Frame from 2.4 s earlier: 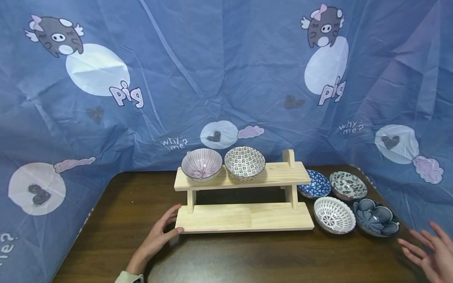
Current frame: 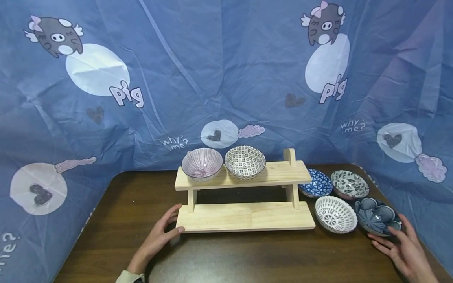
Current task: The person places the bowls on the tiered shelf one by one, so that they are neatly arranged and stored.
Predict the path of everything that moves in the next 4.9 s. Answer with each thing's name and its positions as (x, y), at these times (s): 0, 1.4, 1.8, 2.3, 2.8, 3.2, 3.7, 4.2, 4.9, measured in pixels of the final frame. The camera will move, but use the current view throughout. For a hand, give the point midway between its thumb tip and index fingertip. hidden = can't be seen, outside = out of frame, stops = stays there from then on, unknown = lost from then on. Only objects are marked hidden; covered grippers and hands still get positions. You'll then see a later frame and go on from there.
dark blue petal-patterned bowl: (377, 217) (383, 217) (386, 213) (383, 206) (381, 200) (373, 192) (360, 182) (343, 172) (322, 165)
right hand: (386, 214) (393, 214) (395, 211) (393, 206) (390, 199) (384, 190) (372, 179) (354, 168) (333, 160)

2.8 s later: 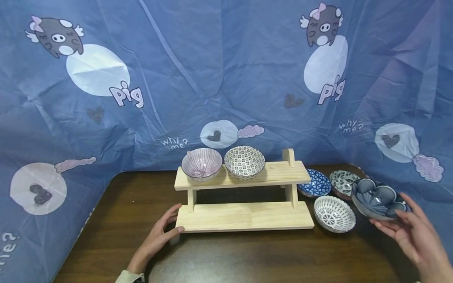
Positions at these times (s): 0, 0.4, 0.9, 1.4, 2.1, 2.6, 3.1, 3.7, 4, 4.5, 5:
dark blue petal-patterned bowl: (379, 200) (371, 192) (359, 182) (341, 172) (321, 165) (305, 162) (293, 162) (289, 163) stops
right hand: (388, 199) (382, 190) (370, 179) (353, 167) (332, 160) (317, 157) (305, 157) (300, 158) (299, 158) (299, 158) (303, 159)

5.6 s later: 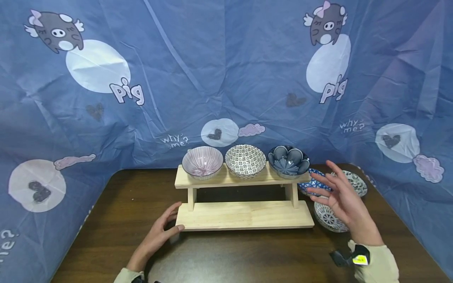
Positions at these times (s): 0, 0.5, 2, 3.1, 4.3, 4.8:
right hand: (321, 165) (340, 177) (354, 215) (342, 211) stops

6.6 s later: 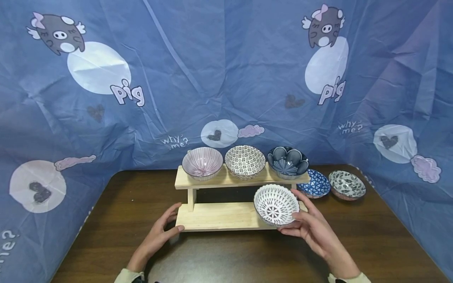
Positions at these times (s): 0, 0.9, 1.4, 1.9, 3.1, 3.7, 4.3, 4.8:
white bowl with dark dash pattern: (276, 206) (241, 207) (225, 210) (213, 212) (198, 211) stops
right hand: (286, 198) (252, 198) (238, 200) (226, 202) (212, 201) (212, 200) (220, 198) (234, 199)

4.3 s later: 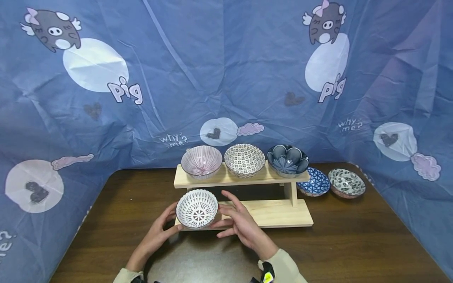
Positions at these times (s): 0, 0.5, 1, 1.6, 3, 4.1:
right hand: (219, 197) (234, 198) (251, 198) (280, 201) (356, 194) (357, 188)

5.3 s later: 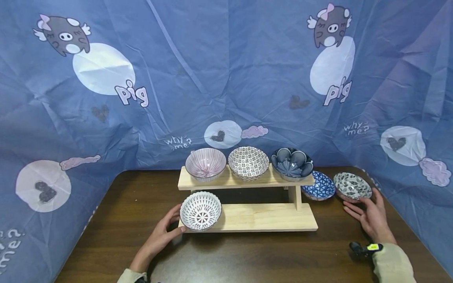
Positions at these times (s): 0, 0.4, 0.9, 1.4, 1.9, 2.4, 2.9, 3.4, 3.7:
green floral-patterned bowl: (352, 187) (353, 188) (358, 190) (361, 192) (361, 194) (354, 196) (346, 200) (331, 205) (321, 205)
right hand: (356, 187) (358, 189) (363, 190) (368, 192) (369, 194) (363, 195) (356, 199) (342, 201) (332, 201)

